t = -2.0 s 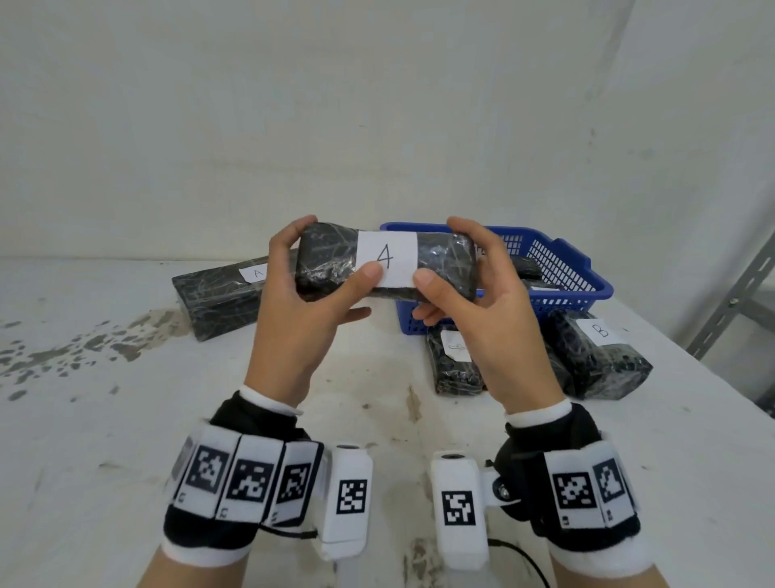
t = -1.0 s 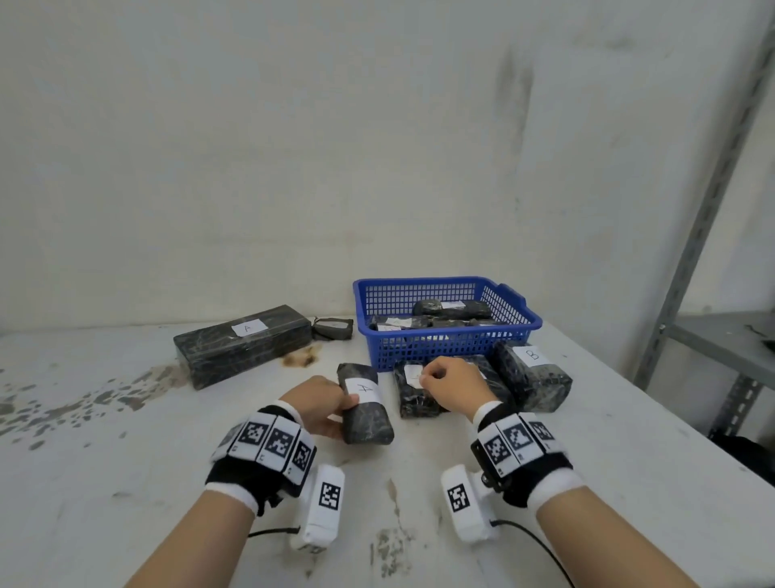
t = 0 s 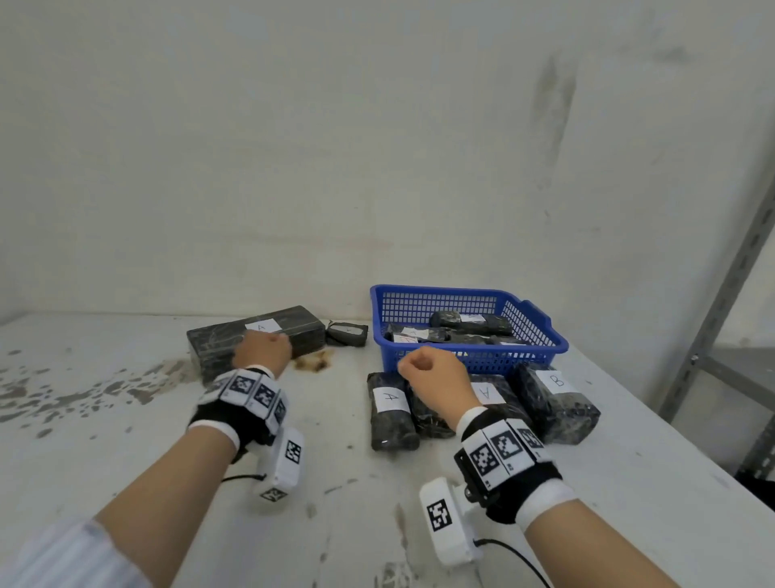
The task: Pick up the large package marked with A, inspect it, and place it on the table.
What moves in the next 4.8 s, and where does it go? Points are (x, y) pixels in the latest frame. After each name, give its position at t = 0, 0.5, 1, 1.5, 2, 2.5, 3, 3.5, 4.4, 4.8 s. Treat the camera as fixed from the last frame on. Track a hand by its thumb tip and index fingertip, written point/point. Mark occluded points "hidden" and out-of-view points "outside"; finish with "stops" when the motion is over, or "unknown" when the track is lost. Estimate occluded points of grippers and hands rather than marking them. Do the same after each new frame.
large black box-shaped package marked A: (256, 336) (248, 328) (242, 319) (264, 267) (370, 299) (362, 288) (357, 276) (351, 269) (340, 270) (333, 279)
left hand: (283, 339)/(279, 355) (204, 339)/(190, 352) (207, 327)/(179, 335) (223, 272)/(202, 247) (324, 311)/(287, 277) (366, 320)/(288, 280) (369, 309)/(289, 270) (318, 293)/(279, 254) (278, 266)/(272, 265) (346, 296)/(275, 274)
right hand: (403, 361)/(399, 365) (309, 326)/(329, 313) (306, 325)/(316, 326) (357, 285)/(373, 284) (447, 318)/(481, 276) (412, 326)/(471, 262) (397, 317)/(465, 264) (445, 293)/(464, 261) (438, 287)/(471, 245) (392, 314)/(461, 250)

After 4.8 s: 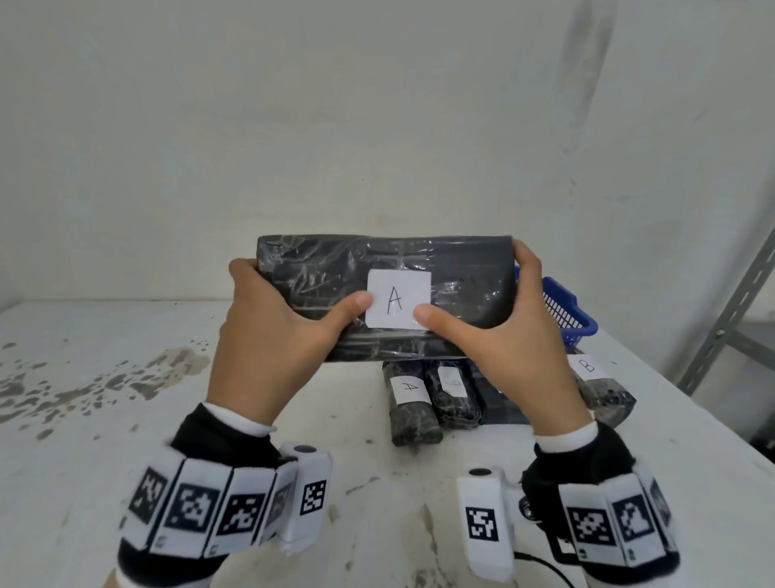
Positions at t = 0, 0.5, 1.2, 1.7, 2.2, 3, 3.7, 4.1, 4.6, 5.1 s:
large black box-shaped package marked A: (386, 297) (398, 320) (388, 320) (391, 328) (396, 297) (399, 290) (399, 299) (398, 304) (416, 283) (401, 273)
left hand: (368, 288)/(284, 263) (398, 298)/(287, 256) (300, 253)/(270, 248) (378, 285)/(286, 262) (318, 282)/(293, 259) (306, 262)/(299, 243) (389, 310)/(302, 259) (391, 289)/(302, 261) (312, 292)/(318, 266) (320, 273)/(302, 245)
right hand: (422, 307)/(499, 229) (437, 296)/(504, 245) (488, 263)/(480, 251) (425, 295)/(493, 254) (464, 266)/(491, 241) (472, 277)/(484, 258) (419, 308)/(490, 252) (427, 292)/(488, 266) (498, 263)/(527, 230) (475, 287)/(492, 248)

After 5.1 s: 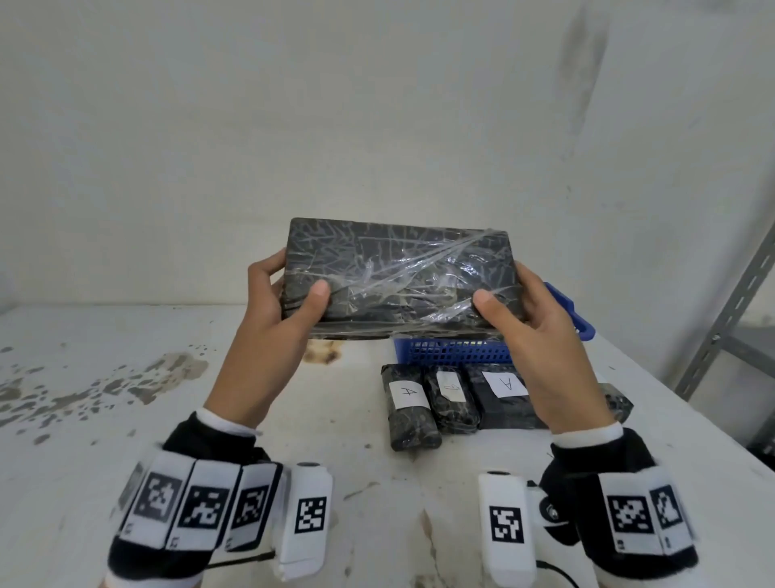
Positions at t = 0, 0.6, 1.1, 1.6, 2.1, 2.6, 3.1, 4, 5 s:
large black box-shaped package marked A: (401, 279) (397, 284) (400, 296) (403, 297) (399, 314) (405, 326) (408, 324) (408, 312) (411, 289)
left hand: (320, 279)/(302, 250) (388, 310)/(298, 255) (402, 310)/(298, 254) (344, 282)/(304, 255) (297, 264)/(290, 269) (330, 270)/(308, 263) (394, 321)/(313, 275) (322, 264)/(302, 247) (354, 292)/(309, 247)
right hand: (474, 292)/(490, 254) (428, 308)/(488, 247) (427, 317)/(501, 273) (471, 284)/(496, 256) (490, 270)/(493, 276) (480, 265)/(496, 253) (425, 311)/(526, 246) (479, 277)/(492, 275) (479, 283)/(505, 241)

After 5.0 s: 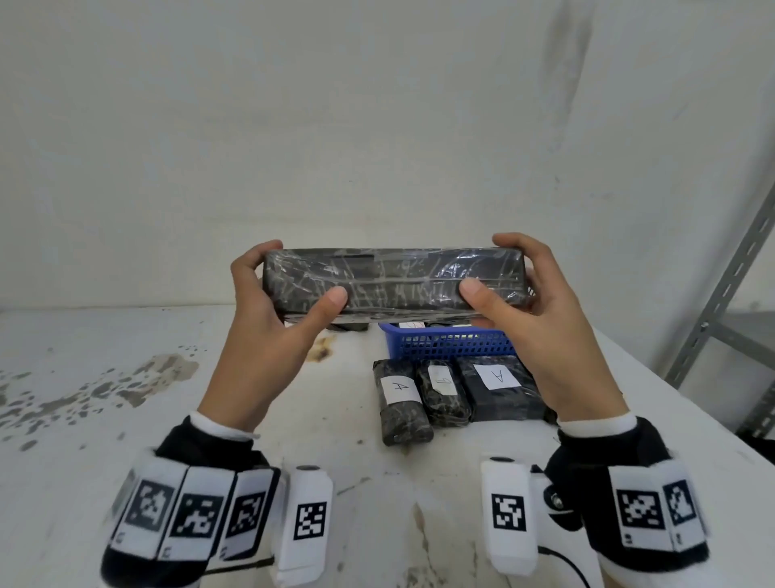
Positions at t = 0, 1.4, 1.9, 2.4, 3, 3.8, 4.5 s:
large black box-shaped package marked A: (395, 284) (398, 290) (408, 267) (401, 256) (396, 265) (380, 265) (379, 287)
left hand: (338, 288)/(291, 244) (348, 261)/(284, 243) (319, 293)/(302, 250) (351, 286)/(288, 235) (386, 311)/(285, 230) (328, 252)/(263, 206) (255, 234)/(262, 215)
right hand: (462, 275)/(488, 233) (470, 267)/(485, 258) (480, 269)/(515, 222) (457, 282)/(491, 240) (422, 298)/(499, 236) (450, 261)/(484, 257) (488, 243)/(492, 219)

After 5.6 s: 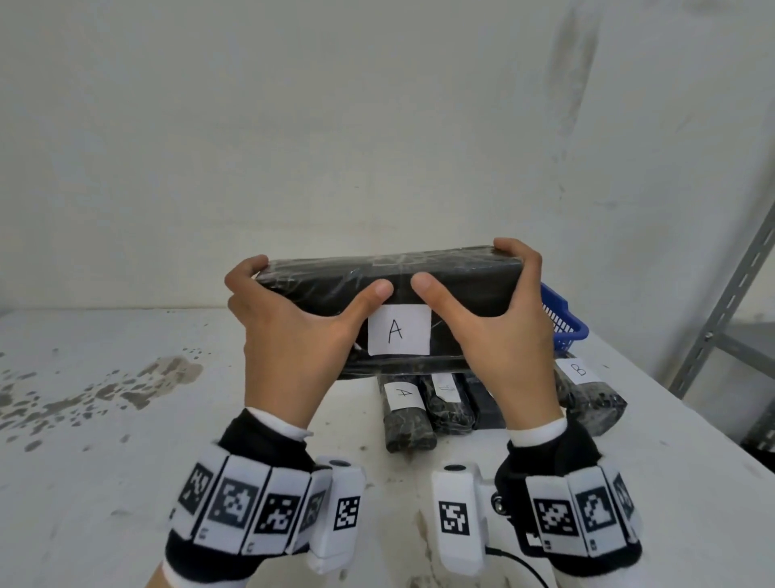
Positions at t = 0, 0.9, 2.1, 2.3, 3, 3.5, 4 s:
large black box-shaped package marked A: (392, 313) (398, 286) (387, 257) (389, 262) (387, 269) (383, 252) (379, 242)
left hand: (389, 287)/(277, 248) (344, 281)/(306, 228) (364, 265)/(348, 205) (369, 267)/(357, 217) (342, 223)/(358, 244) (367, 305)/(342, 249) (368, 273)/(335, 227)
right hand: (427, 282)/(493, 234) (492, 262)/(489, 267) (405, 276)/(423, 232) (391, 282)/(425, 239) (407, 269)/(427, 253) (419, 302)/(444, 222) (388, 298)/(415, 242)

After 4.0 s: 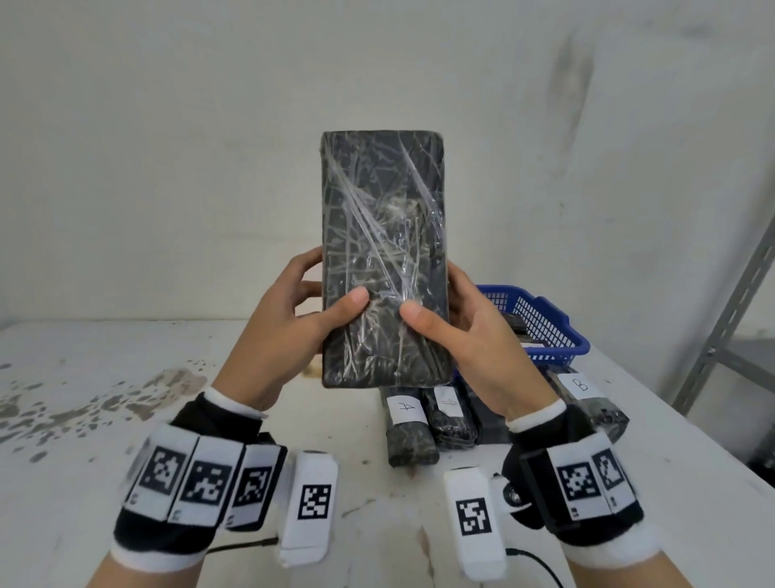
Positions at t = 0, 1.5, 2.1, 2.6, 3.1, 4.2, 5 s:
large black box-shaped package marked A: (384, 259) (387, 309) (389, 328) (386, 297) (375, 273) (383, 297) (382, 234)
left hand: (373, 290)/(342, 244) (371, 268)/(357, 248) (371, 267)/(366, 244) (346, 216)/(371, 232) (358, 262)/(338, 240) (351, 236)/(374, 277) (371, 309)/(340, 246)
right hand: (393, 314)/(418, 259) (407, 273)/(409, 267) (392, 283)/(417, 243) (416, 275)/(426, 220) (394, 277)/(406, 245) (386, 316)/(420, 275) (411, 320)/(436, 249)

